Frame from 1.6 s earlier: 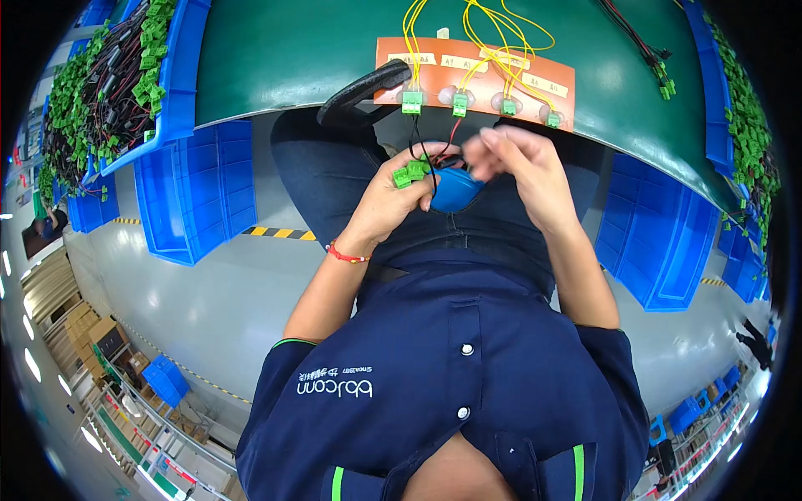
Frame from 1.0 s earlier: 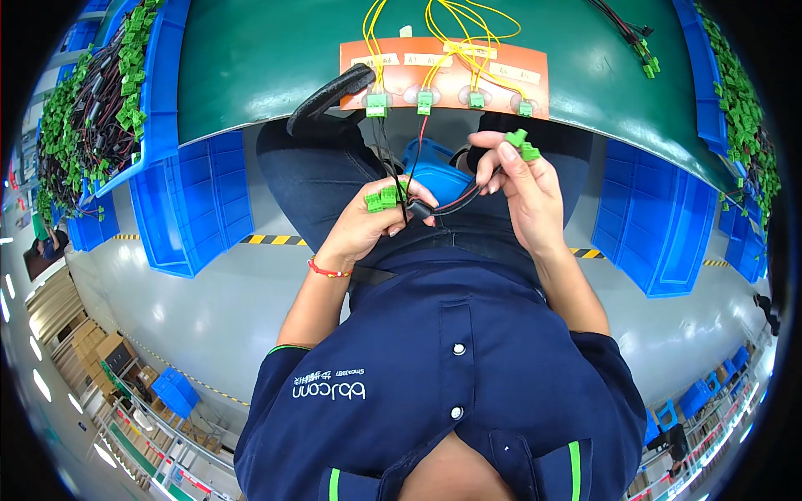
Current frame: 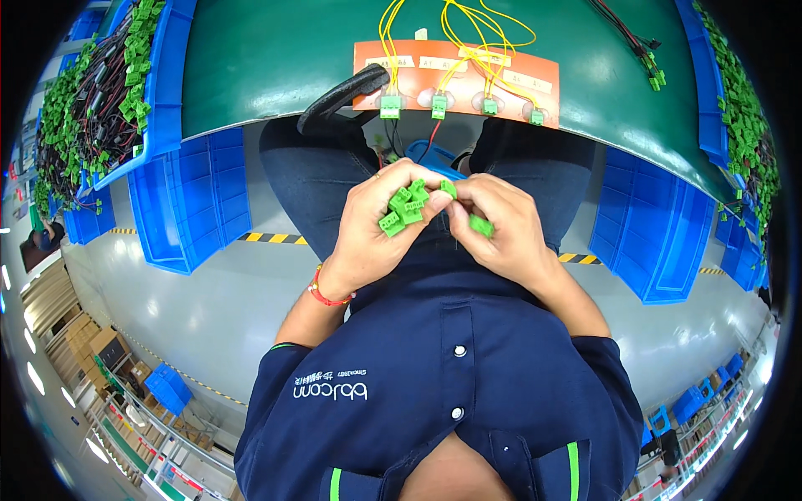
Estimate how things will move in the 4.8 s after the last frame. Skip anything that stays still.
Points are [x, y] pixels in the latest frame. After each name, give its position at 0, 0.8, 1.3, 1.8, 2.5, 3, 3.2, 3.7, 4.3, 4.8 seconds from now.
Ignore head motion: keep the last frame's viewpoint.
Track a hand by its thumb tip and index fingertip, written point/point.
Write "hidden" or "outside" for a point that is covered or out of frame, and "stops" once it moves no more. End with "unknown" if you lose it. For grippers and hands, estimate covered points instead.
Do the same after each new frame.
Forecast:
bunch of black and red cables with green connectors: [414, 203] [408, 205] [420, 196] [423, 200] [415, 192] [390, 177] [398, 164] [410, 149] [117, 276] [97, 33]
left hand: [447, 198]/[444, 183] [392, 197]/[397, 192] [431, 208]/[435, 209] [437, 223]/[446, 234] [427, 213]/[442, 225] [354, 150]/[374, 140] [399, 135]/[429, 130] [409, 133]/[430, 146] [63, 316]/[97, 294] unknown
right hand: [451, 208]/[449, 195] [502, 127]/[459, 136] [524, 149]/[510, 139] [533, 139]/[502, 152] [527, 195]/[498, 208] [568, 186]/[536, 197] [549, 175]/[521, 182] [501, 154]/[473, 183] unknown

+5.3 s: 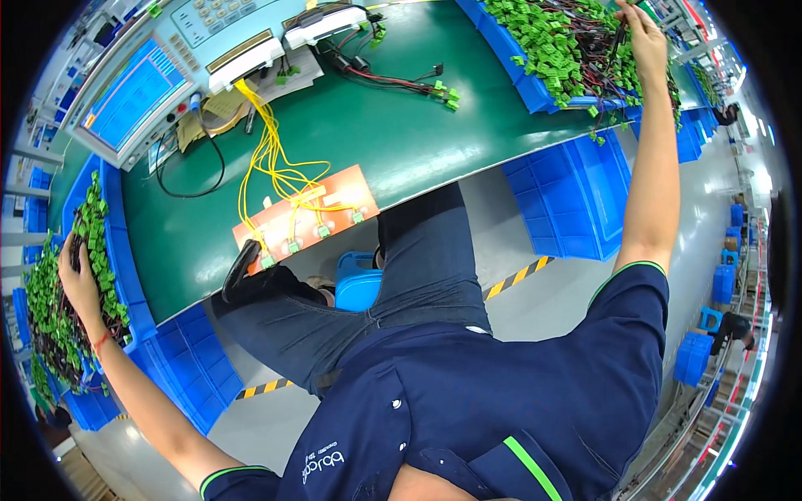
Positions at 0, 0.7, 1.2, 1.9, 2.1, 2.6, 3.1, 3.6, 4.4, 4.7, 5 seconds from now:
bundle of black and red cables with green connectors: hidden hidden hidden hidden hidden hidden hidden hidden hidden [597, 59] [613, 53]
left hand: [80, 245]/[73, 234] [102, 316]/[93, 301] [120, 317]/[110, 300] [143, 335]/[135, 318] [145, 341]/[138, 325] [151, 343]/[145, 325] [160, 327]/[156, 309] [170, 313]/[169, 296] [162, 329]/[160, 312] [171, 333]/[168, 317] [168, 344]/[164, 328]
right hand: [625, 6]/[620, 2] [631, 13]/[634, 6] [636, 33]/[636, 21] [621, 28]/[624, 25] [622, 7]/[625, 8] [592, 25]/[590, 26] [573, 17]/[577, 15] [549, 14]/[561, 20] [591, 13]/[602, 20] [568, 16]/[571, 21] outside/[611, 1]

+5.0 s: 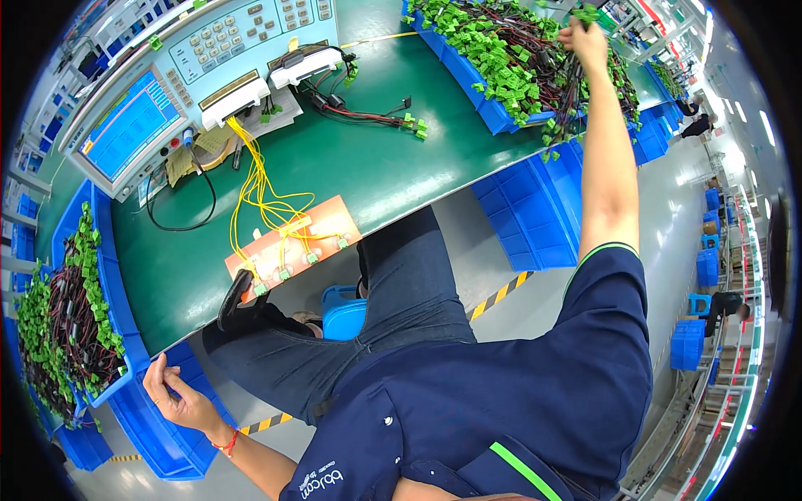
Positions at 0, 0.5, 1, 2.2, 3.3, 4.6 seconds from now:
bundle of black and red cables with green connectors: [574, 69] [610, 75] [539, 72] [615, 75] [640, 79] [670, 153]
left hand: [166, 371]/[162, 354] [167, 359]/[165, 342] [173, 359]/[171, 344] [175, 358]/[173, 343] [178, 351]/[179, 336] [206, 333]/[210, 320]
right hand: [570, 13]/[570, 19] [608, 8]/[608, 15] [528, 66]/[520, 39] [609, 17]/[604, 9] [653, 36]/[645, 31] [711, 123]/[708, 121]

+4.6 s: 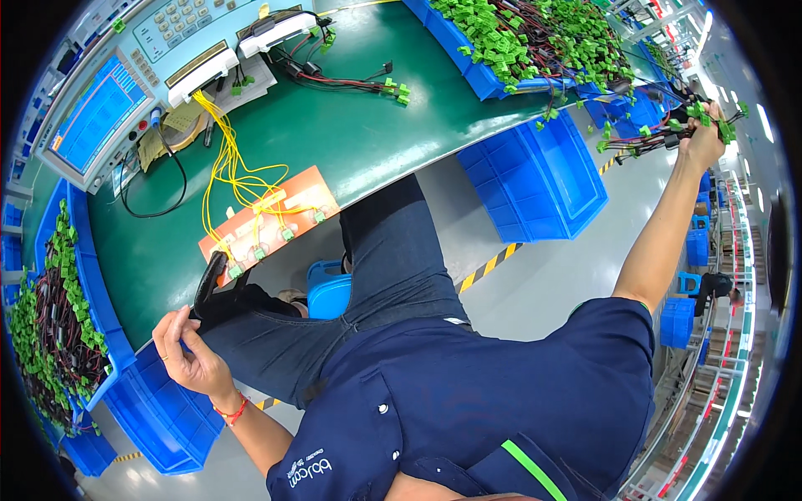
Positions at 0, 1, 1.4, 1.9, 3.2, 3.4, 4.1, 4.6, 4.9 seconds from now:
bundle of black and red cables with green connectors: [667, 129] [593, 153] [621, 197] [548, 164] [587, 158] [609, 163] [557, 148] [549, 142] [599, 137]
left hand: [184, 322]/[186, 308] [196, 312]/[198, 299] [206, 299]/[210, 286] [208, 307]/[212, 294] [219, 307]/[223, 294] [219, 306]/[223, 293] [227, 299]/[233, 288] [232, 292]/[236, 279] [230, 293]/[233, 280]
right hand: [711, 104]/[707, 101] [630, 109]/[623, 100] [698, 157]/[688, 141] [582, 114]/[575, 116] [605, 99]/[602, 86] [654, 124]/[635, 97] [576, 102]/[578, 102] [562, 99]/[569, 98] [624, 88]/[626, 89]

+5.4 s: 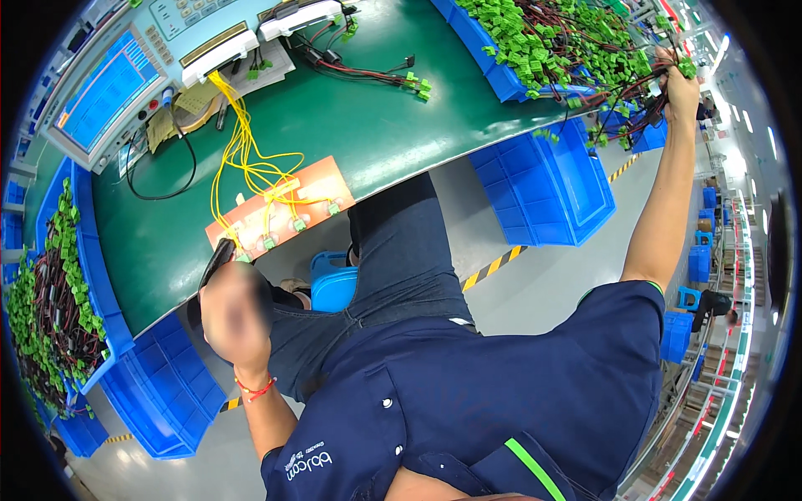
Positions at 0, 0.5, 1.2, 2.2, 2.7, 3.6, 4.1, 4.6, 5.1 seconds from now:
bundle of black and red cables with green connectors: [645, 100] [656, 129] [648, 156] [671, 207] [655, 228] [643, 225] [646, 225] [636, 200] [661, 265]
left hand: [240, 288]/[247, 276] [490, 171]/[513, 153] [555, 103]/[544, 78] [565, 47]/[541, 43] [543, 94]/[541, 76] [545, 38]/[550, 14] [549, 57]/[557, 48] [561, 50]/[561, 47] [552, 46]/[546, 40]
right hand: [661, 52]/[659, 47] [682, 81]/[680, 75] [679, 125]/[679, 121] [707, 198]/[709, 185] [692, 215]/[694, 203] [673, 211]/[673, 201] [677, 214]/[679, 203] [663, 177]/[663, 170] [704, 294]/[705, 284]

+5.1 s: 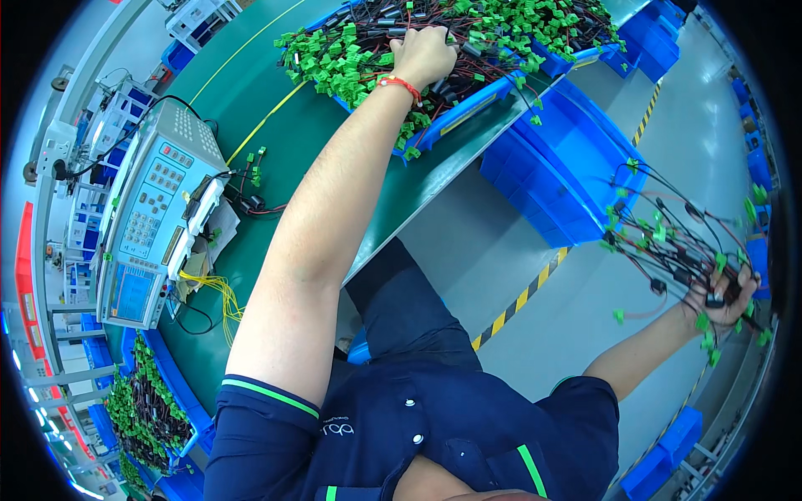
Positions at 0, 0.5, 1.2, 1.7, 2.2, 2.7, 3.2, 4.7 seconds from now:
bundle of black and red cables with green connectors: [687, 263] [652, 287] [608, 268] [614, 299] [602, 309] [508, 348] [348, 382] [360, 359]
left hand: [452, 49]/[447, 45] [464, 66]/[466, 46] [378, 39]/[382, 24] [529, 132]/[515, 137] [498, 179]/[497, 193] [415, 318]/[428, 331] [298, 398]/[310, 397] [309, 430]/[308, 432]
right hand: [749, 289]/[749, 275] [714, 292]/[721, 268] [650, 244]/[650, 224] [668, 310]/[674, 291] [655, 319]/[662, 301] [534, 352]/[538, 318] [329, 393]/[318, 388] [347, 362]/[326, 343]

